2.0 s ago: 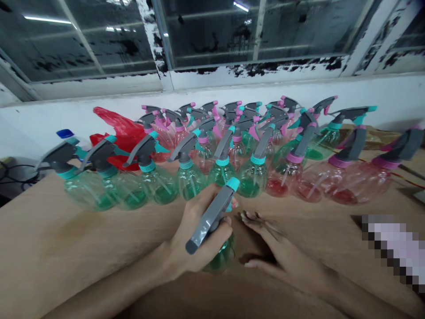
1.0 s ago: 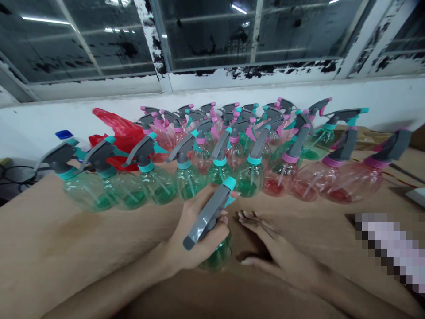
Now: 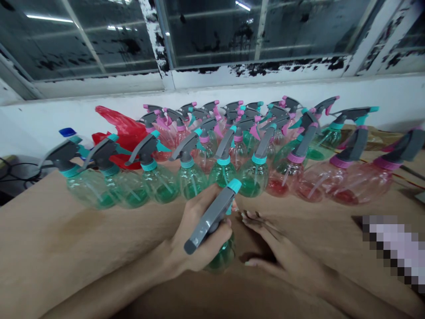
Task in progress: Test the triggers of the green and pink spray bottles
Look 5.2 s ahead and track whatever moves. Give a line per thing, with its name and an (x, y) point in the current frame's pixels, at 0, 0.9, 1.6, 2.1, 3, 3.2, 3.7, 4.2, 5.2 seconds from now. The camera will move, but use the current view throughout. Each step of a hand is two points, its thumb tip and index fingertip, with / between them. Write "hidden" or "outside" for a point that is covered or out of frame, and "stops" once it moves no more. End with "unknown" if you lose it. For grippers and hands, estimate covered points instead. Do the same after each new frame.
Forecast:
green spray bottle with grey and teal trigger: (218, 240) (220, 238) (222, 239) (222, 237) (73, 255) (36, 259) (31, 214) (35, 209) (42, 198)
green spray bottle with grey and teal trigger: (87, 185) (87, 185) (87, 185) (87, 185) (87, 185) (87, 185) (82, 200) (85, 200) (40, 289)
left hand: (227, 222)/(236, 213) (231, 214)/(243, 194) (243, 230)/(239, 198) (232, 254)/(222, 215) unknown
right hand: (252, 260)/(243, 219) (252, 262)/(244, 220) (252, 261)/(244, 221) (250, 259)/(243, 222) (200, 230)/(198, 218) (95, 212)/(102, 197) (45, 187)/(50, 169) (50, 188)/(53, 182) (3, 280)/(10, 265)

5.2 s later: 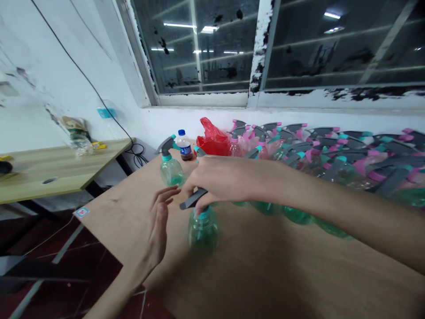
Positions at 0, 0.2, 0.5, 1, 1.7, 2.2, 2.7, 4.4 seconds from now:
green spray bottle with grey and teal trigger: (203, 227) (225, 232) (237, 236) (236, 232) (235, 233) (247, 242) hidden (313, 230)
left hand: (164, 199)/(179, 190) (203, 202)/(193, 187) (220, 194)/(206, 174) (215, 187)/(214, 167) (201, 193)/(200, 166) (256, 233)/(258, 186) unknown
right hand: (199, 213)/(196, 205) (222, 221)/(221, 218) (244, 225)/(236, 212) (237, 222)/(242, 214) (242, 232)/(231, 185) (309, 258)/(297, 224) (317, 274)/(307, 251) (320, 279)/(304, 249)

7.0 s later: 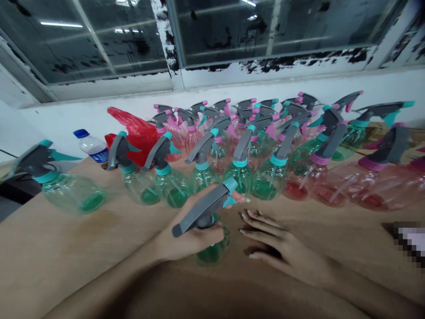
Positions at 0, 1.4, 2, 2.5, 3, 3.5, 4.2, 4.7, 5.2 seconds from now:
left hand: (216, 224)/(241, 196) (221, 216)/(238, 189) (221, 219)/(237, 191) (220, 218)/(237, 197) (221, 216)/(227, 211) (220, 217)/(233, 207) (220, 218)/(224, 213) (219, 216)/(230, 205) (221, 207)/(223, 186)

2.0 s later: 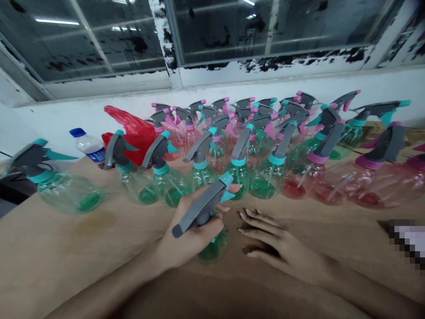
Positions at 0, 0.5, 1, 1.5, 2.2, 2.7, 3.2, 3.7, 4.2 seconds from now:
green spray bottle with grey and teal trigger: (209, 234) (209, 233) (208, 235) (208, 236) (208, 237) (207, 237) (211, 232) (206, 233) (132, 269)
left hand: (219, 218)/(235, 190) (218, 218)/(235, 196) (219, 215)/(225, 210) (218, 217)/(231, 206) (218, 217)/(222, 213) (217, 216)/(228, 204) (220, 206)/(221, 185) (221, 218)/(215, 209) (133, 247)/(144, 237)
right hand: (254, 255)/(240, 232) (255, 256)/(240, 232) (254, 255)/(240, 232) (255, 256)/(240, 232) (255, 255)/(239, 232) (254, 255)/(240, 232) (254, 255)/(240, 233) (254, 255)/(239, 234) (237, 247)/(224, 230)

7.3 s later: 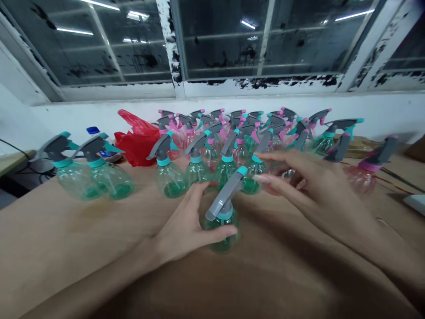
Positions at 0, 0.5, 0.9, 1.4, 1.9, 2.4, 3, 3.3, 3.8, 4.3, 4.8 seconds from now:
green spray bottle with grey and teal trigger: (222, 225) (222, 231) (222, 235) (223, 235) (217, 215) stops
left hand: (231, 230)/(217, 186) (251, 223)/(248, 188) (234, 209)/(240, 197) (236, 206)/(243, 203) (232, 189)/(236, 180) (225, 197)/(240, 178) (224, 193)/(237, 184) unknown
right hand: (262, 184)/(257, 160) (252, 243)/(248, 217) (253, 246)/(247, 216) stops

